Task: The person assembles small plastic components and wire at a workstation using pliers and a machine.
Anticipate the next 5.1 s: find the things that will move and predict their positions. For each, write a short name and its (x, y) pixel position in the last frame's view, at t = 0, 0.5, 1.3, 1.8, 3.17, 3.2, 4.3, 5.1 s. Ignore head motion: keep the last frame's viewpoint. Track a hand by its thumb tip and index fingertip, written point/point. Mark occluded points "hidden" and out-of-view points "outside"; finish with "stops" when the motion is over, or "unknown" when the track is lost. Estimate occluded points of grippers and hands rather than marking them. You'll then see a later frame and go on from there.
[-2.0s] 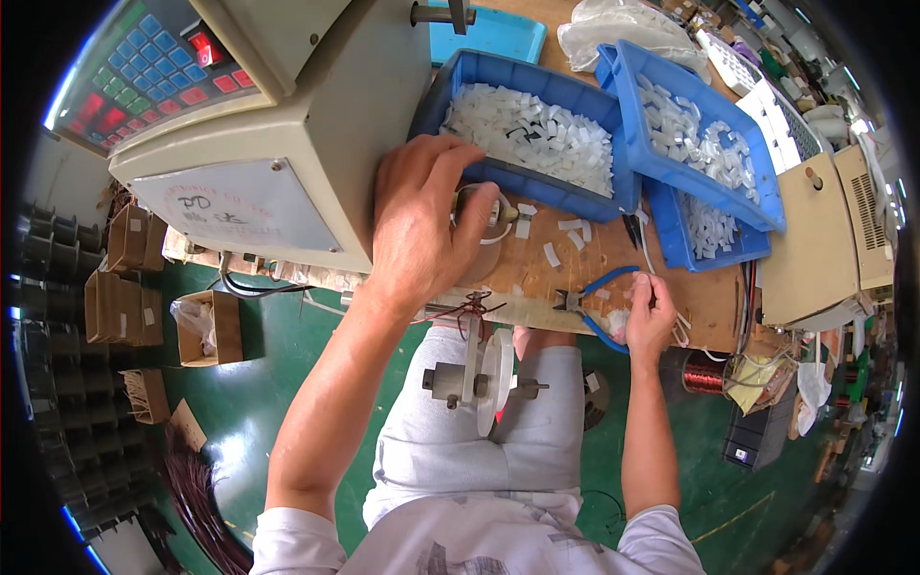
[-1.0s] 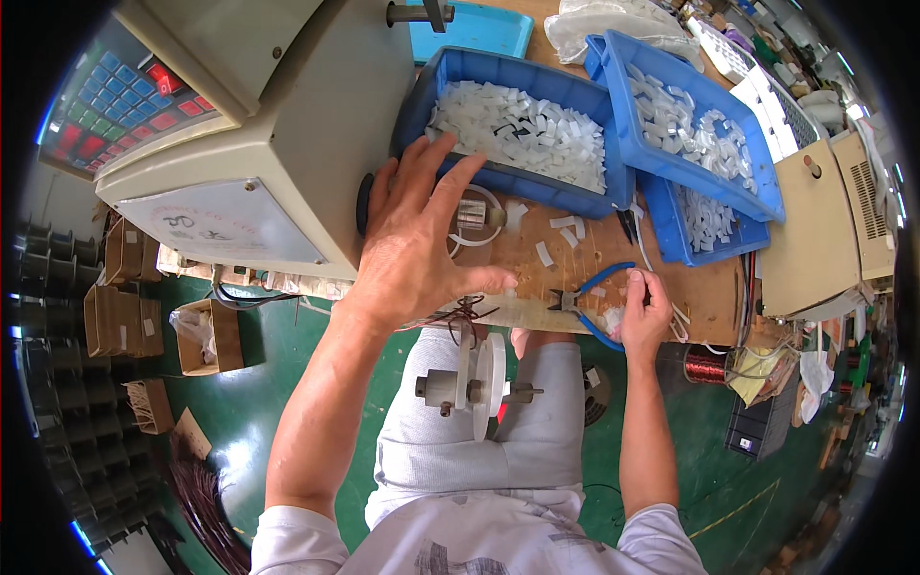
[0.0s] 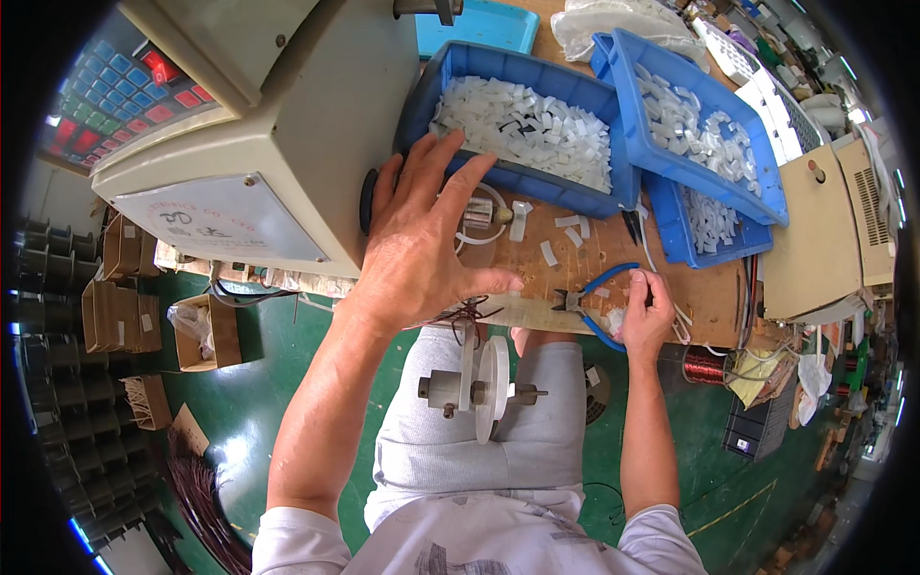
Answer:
blue-handled cutting pliers: (586, 303) (586, 303) (585, 303) (611, 293) (580, 286) (579, 286) (580, 310) (572, 285)
metal winding spindle: (479, 214) (479, 214) (479, 214) (479, 214) (479, 214) (479, 214) (479, 214) (507, 218)
right hand: (638, 276)/(633, 273) (638, 274)/(634, 272) (595, 348)/(601, 278) (618, 324)/(617, 286) (586, 307)/(564, 267) (585, 308)/(561, 268) (578, 325)/(573, 293) (513, 266)/(516, 275)

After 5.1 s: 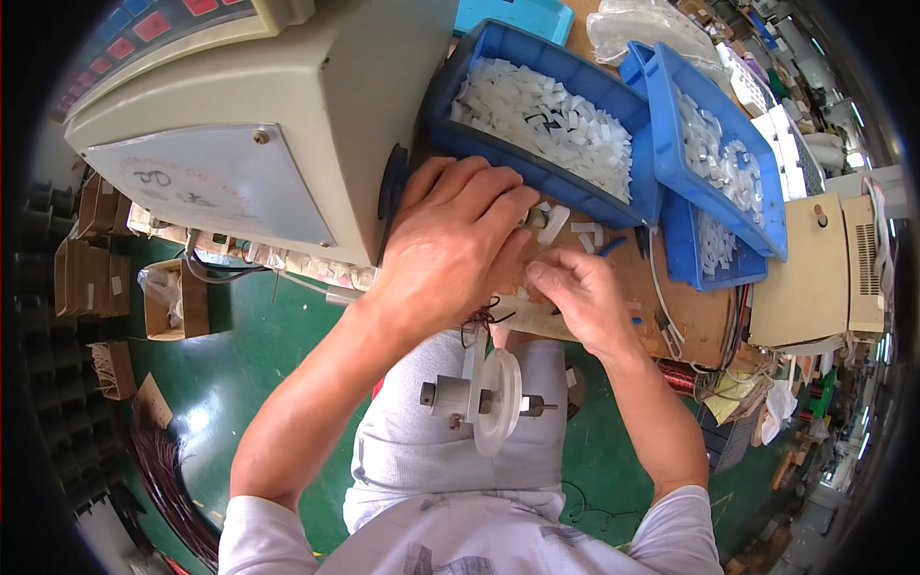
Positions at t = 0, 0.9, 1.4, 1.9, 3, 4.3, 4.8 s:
small white plastic bobbin: (553, 223) (553, 223) (552, 227) (542, 219) (629, 470) hidden hidden
metal winding spindle: (526, 216) (506, 227) (496, 233) (424, 226) (434, 205) (508, 221) hidden
left hand: (523, 236)/(533, 204) (537, 179)/(503, 173) (519, 183)/(491, 179) (479, 173)/(458, 170) (480, 162)/(463, 163) (514, 159)/(488, 166) (525, 164)/(498, 171)
right hand: (530, 269)/(528, 277) (564, 271)/(571, 244) (539, 245)/(522, 225) (516, 245)/(493, 241) (610, 468)/(615, 454) (611, 180)/(605, 167) (559, 154)/(559, 141)

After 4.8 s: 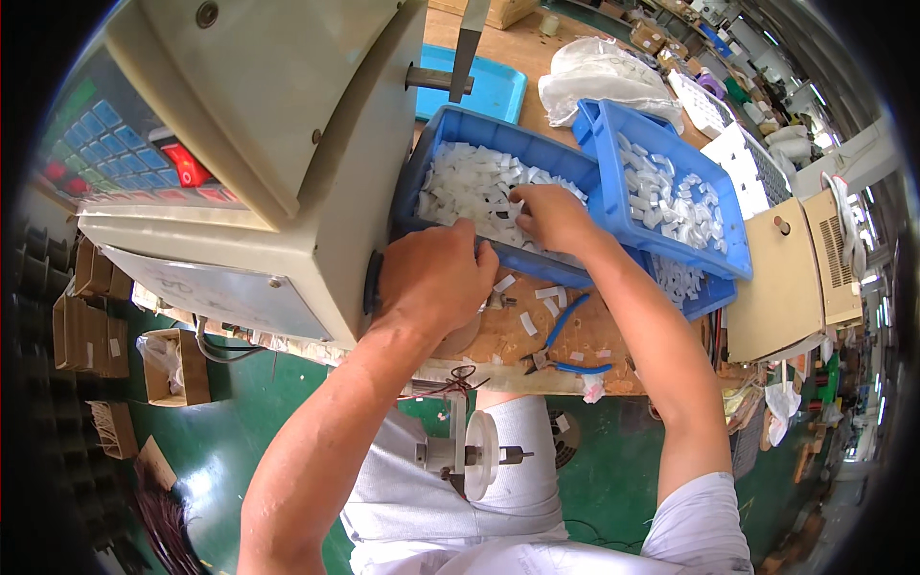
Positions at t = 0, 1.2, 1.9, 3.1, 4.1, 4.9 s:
white guide wheel with metal shaft: (480, 454) (480, 454) (480, 454) (483, 450) (456, 455) (458, 456)
left hand: (484, 247)/(462, 254) (475, 243)/(447, 250) (475, 242)/(447, 250) (418, 420)/(413, 385) (461, 467)/(419, 414) (473, 397)/(474, 377)
right hand: (519, 223)/(518, 211) (510, 304)/(520, 284) (501, 309)/(513, 281) (513, 454)/(492, 448) (476, 482)/(478, 464) (477, 480)/(480, 468)

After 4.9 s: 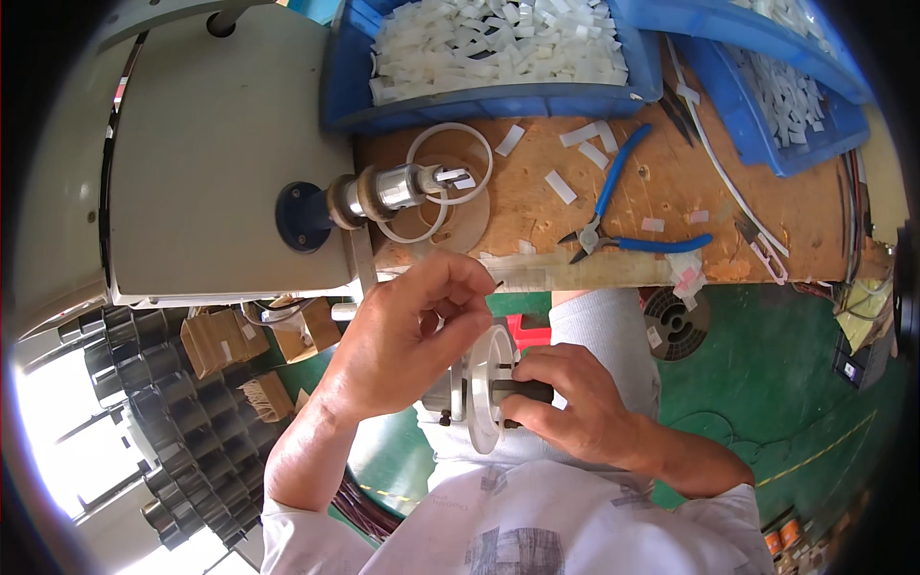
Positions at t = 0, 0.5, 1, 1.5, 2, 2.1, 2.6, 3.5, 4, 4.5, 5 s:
small white plastic bobbin: (460, 178) (460, 178) (460, 178) (460, 178) (460, 178) (460, 178) (460, 178) (460, 178) (460, 178) (479, 158) (471, 170)
metal winding spindle: (388, 191) (388, 191) (388, 191) (388, 191) (413, 189) (429, 184) (474, 169) (445, 177) (434, 182) (418, 186) (417, 188)
left hand: (477, 320)/(478, 290) (483, 315)/(473, 282) (439, 295)/(466, 252) (481, 327)/(487, 261) (409, 220)/(390, 179) (420, 190)/(410, 161) (432, 80)/(422, 94) (419, 79)/(410, 92) (419, 78)/(408, 90) (412, 77)/(404, 87) (423, 124)/(420, 142)
right hand: (516, 417)/(506, 409) (518, 386)/(524, 331) (500, 339)/(486, 320) (507, 300)/(505, 293) (502, 187)/(505, 181) (490, 166)/(494, 159) (482, 133)/(484, 125) (484, 126)/(490, 116) (509, 105)/(511, 96) (490, 144)/(499, 147) (488, 133)/(512, 179)

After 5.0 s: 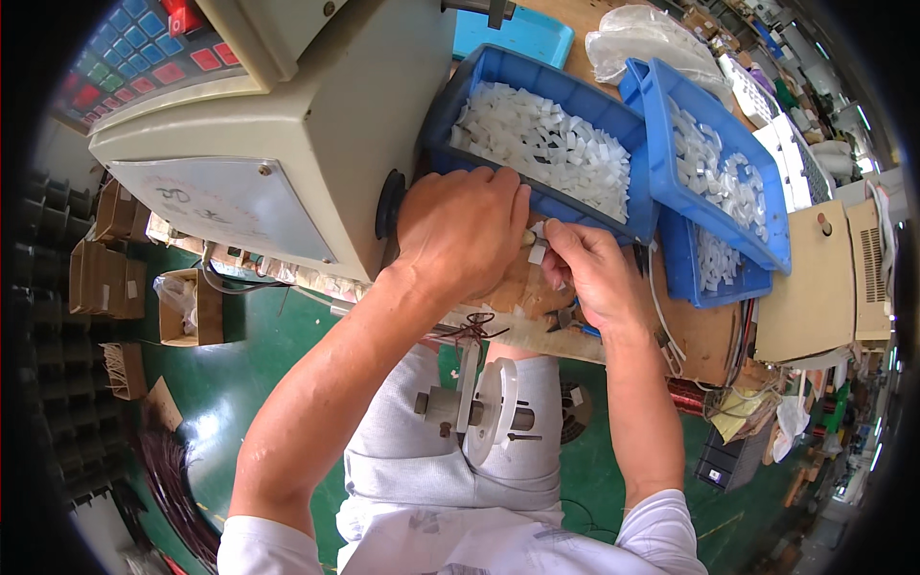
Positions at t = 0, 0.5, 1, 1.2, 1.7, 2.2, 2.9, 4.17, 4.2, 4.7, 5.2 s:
left hand: (516, 192)/(497, 201) (515, 181)/(492, 185) (513, 142)/(493, 142) (526, 134)/(512, 132) (531, 302)/(518, 191) (531, 311)/(518, 185) (524, 307)/(524, 192) (517, 296)/(525, 189) unknown
right hand: (548, 221)/(541, 258) (562, 254)/(545, 279) (603, 306)/(588, 309) (618, 301)/(609, 296) (613, 311)/(610, 303) (610, 312)/(608, 305) (610, 312)/(608, 305) (609, 312)/(608, 305) (609, 312)/(608, 305) (609, 312)/(607, 304) (598, 316)/(610, 296)

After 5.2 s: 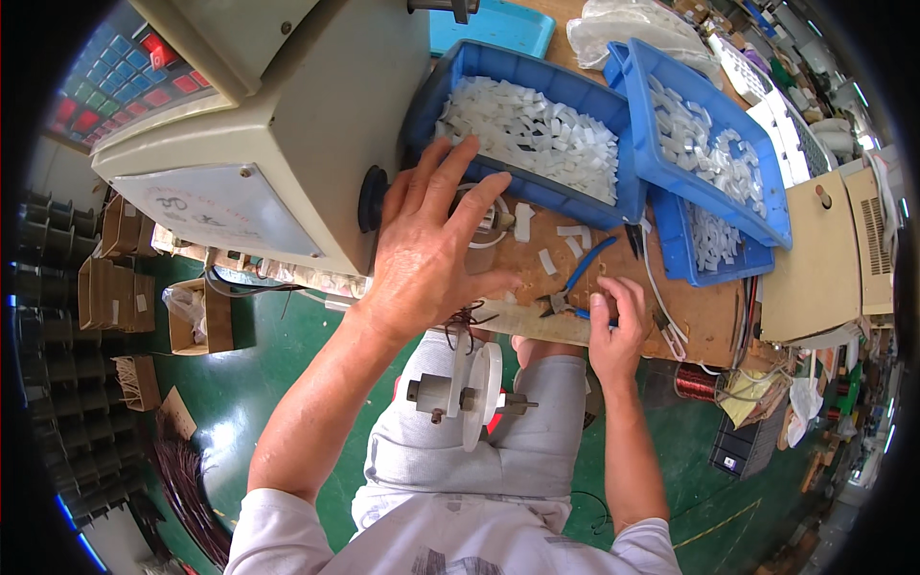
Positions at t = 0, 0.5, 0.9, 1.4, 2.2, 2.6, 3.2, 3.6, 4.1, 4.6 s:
blue-handled cutting pliers: (575, 298) (574, 299) (586, 283) (571, 307) (551, 316) (549, 353) stops
metal winding spindle: (489, 218) (500, 221) (497, 219) (468, 213) (468, 213) (468, 213) (503, 223) (511, 225) stops
left hand: (499, 283)/(504, 176) (513, 182)/(490, 153) (507, 166)/(496, 135) (504, 313)/(519, 255) (498, 309)/(526, 266) (501, 307)/(520, 286) (490, 214)/(484, 205) (502, 179)/(483, 193) stops
right hand: (592, 301)/(603, 279) (591, 319)/(583, 268) (592, 307)/(591, 274) (575, 328)/(569, 296) (562, 325)/(569, 290) (520, 266)/(524, 259) (520, 267)/(530, 262) (536, 254)/(541, 253) (521, 247)/(530, 261) (519, 261)/(510, 254)

